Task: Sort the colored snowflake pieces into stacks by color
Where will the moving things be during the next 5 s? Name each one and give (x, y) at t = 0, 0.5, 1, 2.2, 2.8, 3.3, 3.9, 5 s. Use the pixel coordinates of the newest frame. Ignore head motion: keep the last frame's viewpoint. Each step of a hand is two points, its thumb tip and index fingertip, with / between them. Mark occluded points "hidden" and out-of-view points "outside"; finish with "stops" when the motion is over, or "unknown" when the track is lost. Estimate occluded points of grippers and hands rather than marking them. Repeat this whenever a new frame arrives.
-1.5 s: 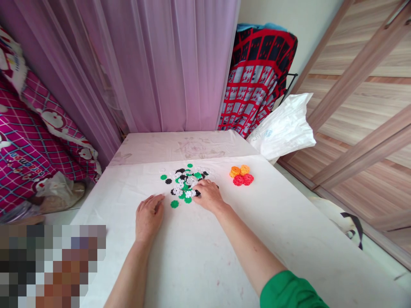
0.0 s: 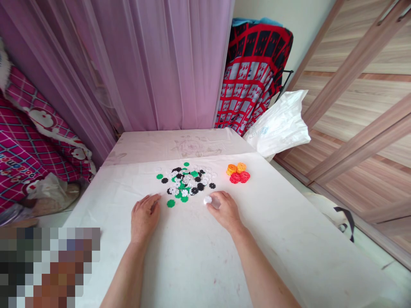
white snowflake piece: (184, 192) (184, 192) (185, 194) (207, 199) (207, 199) (207, 199) hidden hidden
white snowflake piece: hidden hidden hidden hidden (213, 174) (213, 174) (212, 193) (207, 199)
right hand: (211, 204)/(210, 198) (186, 198)/(185, 190) (184, 196)/(185, 193) (209, 201)/(210, 198) (221, 191)/(217, 189) (213, 177)/(214, 173) (214, 197)/(215, 194) (216, 194)/(214, 194)

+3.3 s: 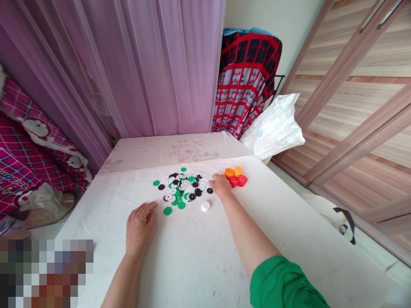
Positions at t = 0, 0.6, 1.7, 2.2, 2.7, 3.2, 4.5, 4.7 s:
white snowflake piece: (211, 179) (210, 199) (205, 205) stops
white snowflake piece: hidden hidden (203, 185) (203, 186) (214, 194) (215, 194) stops
right hand: (210, 181)/(212, 178) (212, 203)/(213, 199) (214, 200)/(211, 200) (203, 188)/(199, 183) (214, 194)/(211, 190) (215, 196)/(215, 193) (215, 199)/(214, 196) (215, 200)/(215, 196)

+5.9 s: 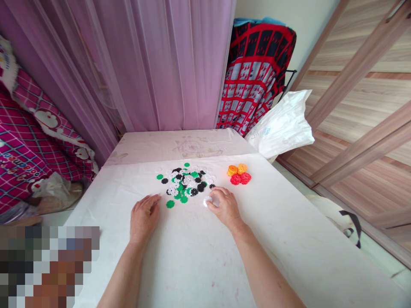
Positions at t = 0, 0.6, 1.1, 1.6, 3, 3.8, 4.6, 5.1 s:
white snowflake piece: hidden (210, 181) (210, 182) (215, 182) (219, 194) (219, 193) (219, 198) (208, 197)
left hand: (156, 203)/(160, 198) (155, 204)/(160, 198) (156, 203)/(160, 198) (155, 203)/(160, 198) (156, 206)/(161, 200) (154, 211)/(160, 205) (155, 208)/(162, 203) (156, 208)/(162, 203)
right hand: (210, 200)/(210, 196) (213, 185)/(212, 180) (210, 184)/(210, 181) (217, 187)/(215, 183) (220, 197)/(221, 194) (220, 198)/(221, 193) (218, 200)/(221, 198) (208, 199)/(210, 197)

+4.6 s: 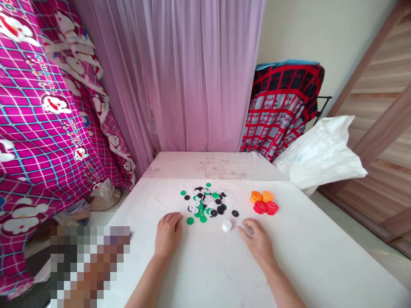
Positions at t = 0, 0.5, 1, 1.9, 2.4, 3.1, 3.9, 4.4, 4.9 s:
white snowflake piece: (241, 225) (228, 222) (227, 223) (228, 224) (228, 224) hidden hidden hidden hidden
white snowflake piece: hidden hidden hidden (233, 203) (237, 215) (228, 222) stops
right hand: (240, 227)/(243, 226) (229, 223)/(231, 221) (229, 227)/(232, 222) (234, 204)/(234, 203) (238, 215)/(238, 213) (231, 226)/(228, 219) (233, 225)/(230, 220) (235, 224)/(231, 221) (239, 216)/(235, 213)

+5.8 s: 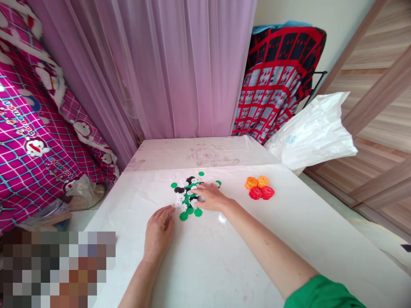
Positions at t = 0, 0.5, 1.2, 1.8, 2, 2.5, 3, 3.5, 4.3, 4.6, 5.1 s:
white snowflake piece: hidden (223, 188) (222, 187) (227, 201) (224, 209) (224, 212) (224, 213) (224, 213) hidden hidden hidden
white snowflake piece: hidden hidden hidden hidden hidden hidden (224, 195) (224, 194) (228, 203) (225, 210) (224, 213)
left hand: (170, 217)/(175, 210) (172, 217)/(177, 210) (179, 219)/(183, 213) stops
right hand: (196, 204)/(190, 194) (216, 207)/(210, 205) (222, 189)/(223, 186) (230, 206)/(225, 199) (227, 214)/(220, 201) (225, 218)/(220, 203) (223, 218)/(219, 203) (224, 198)/(223, 194) (231, 210)/(229, 198) (229, 215)/(224, 201) (230, 203)/(222, 200)

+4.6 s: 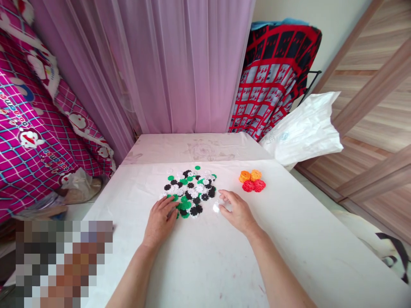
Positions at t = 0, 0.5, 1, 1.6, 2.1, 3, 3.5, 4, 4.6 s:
white snowflake piece: hidden hidden hidden hidden (212, 193) (222, 195) (219, 202) stops
right hand: (223, 205)/(218, 193) (224, 195)/(217, 192) (218, 194)/(213, 193) (219, 196)/(214, 192) (214, 198)/(211, 193) (224, 196)/(221, 193) (222, 200)/(221, 201) (217, 209)/(211, 198) (213, 197)/(207, 197)

